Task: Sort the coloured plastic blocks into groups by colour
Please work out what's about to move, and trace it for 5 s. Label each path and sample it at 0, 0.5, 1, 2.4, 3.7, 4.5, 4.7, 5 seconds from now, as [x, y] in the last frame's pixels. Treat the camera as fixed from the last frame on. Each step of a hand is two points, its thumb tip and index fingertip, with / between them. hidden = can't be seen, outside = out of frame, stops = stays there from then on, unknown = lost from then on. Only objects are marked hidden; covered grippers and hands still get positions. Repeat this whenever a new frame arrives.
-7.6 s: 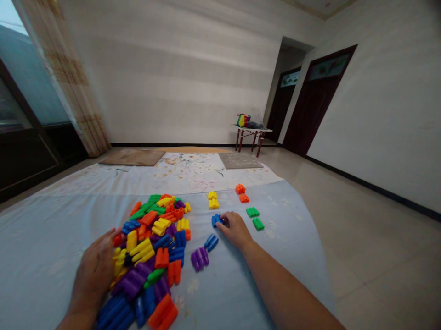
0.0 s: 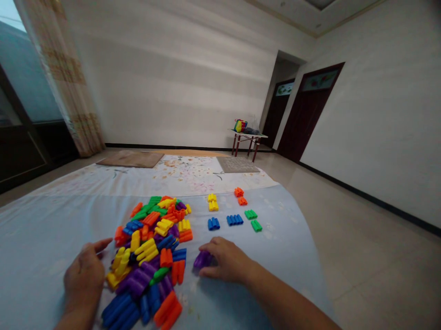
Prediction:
purple three-tube block: [202, 260] [210, 261] [216, 255] [219, 252] stops
right hand: [201, 278]/[198, 252] [215, 274]/[203, 257] [219, 269]/[208, 248] [221, 249]/[218, 235] [232, 249]/[233, 233] [241, 249]/[241, 239] [240, 246]/[241, 233] [200, 269]/[194, 255]

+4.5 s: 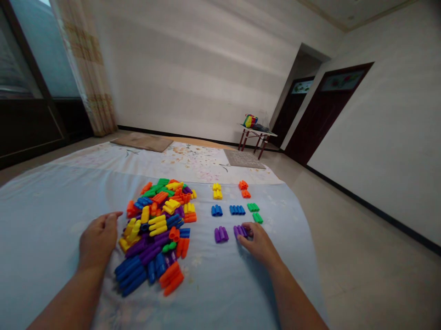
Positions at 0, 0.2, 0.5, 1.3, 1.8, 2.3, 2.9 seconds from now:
blue ridged block: hidden hidden hidden [166, 251] [203, 251] [210, 253] [247, 213]
orange ridged block: [174, 235] [174, 235] [174, 235] [204, 228] [211, 225] stops
right hand: [241, 236]/[241, 228] [241, 233]/[243, 222] [203, 246]/[199, 233] [164, 258]/[158, 245] [207, 247]/[203, 237] [219, 263]/[206, 246] [250, 222]/[241, 206]

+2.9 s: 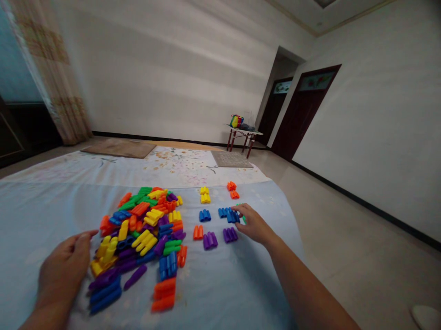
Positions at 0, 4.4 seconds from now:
purple four-tube block: [230, 235] [236, 246]
blue ridged block: [234, 216] [229, 225]
right hand: [238, 224]/[229, 210] [229, 236]/[225, 227]

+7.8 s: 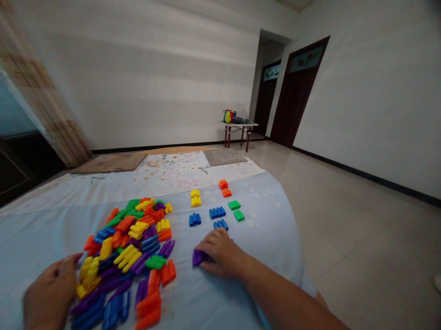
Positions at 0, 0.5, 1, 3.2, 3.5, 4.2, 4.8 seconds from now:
green ridged block: [156, 262] [156, 262] [156, 262] [244, 212] stops
yellow ridged block: [163, 225] [163, 225] [163, 225] [163, 225] [163, 225] [158, 232] [158, 235]
right hand: [200, 268]/[193, 252] [224, 222]/[220, 219] [231, 217]/[227, 215] [249, 219]/[242, 205] [249, 217]/[245, 210] [148, 243]/[141, 234] [156, 246]/[150, 230]

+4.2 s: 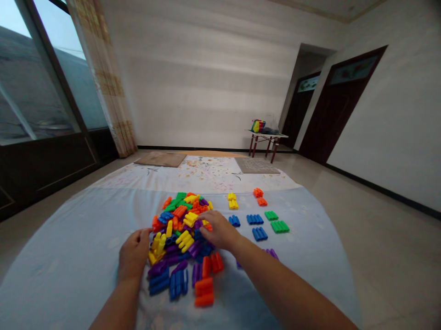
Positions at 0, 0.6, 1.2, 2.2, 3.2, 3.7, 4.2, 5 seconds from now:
yellow ridged block: [205, 223] [206, 225] [238, 196] [232, 195] stops
small purple block: hidden hidden [205, 229] [205, 229] [202, 228] [244, 232] [245, 252] [245, 258]
right hand: [202, 230]/[196, 221] [207, 234]/[202, 219] [239, 200]/[239, 193] [201, 235]/[202, 228] [199, 236]/[204, 225] [249, 241]/[244, 226] [250, 265]/[242, 246] [236, 272]/[227, 250]

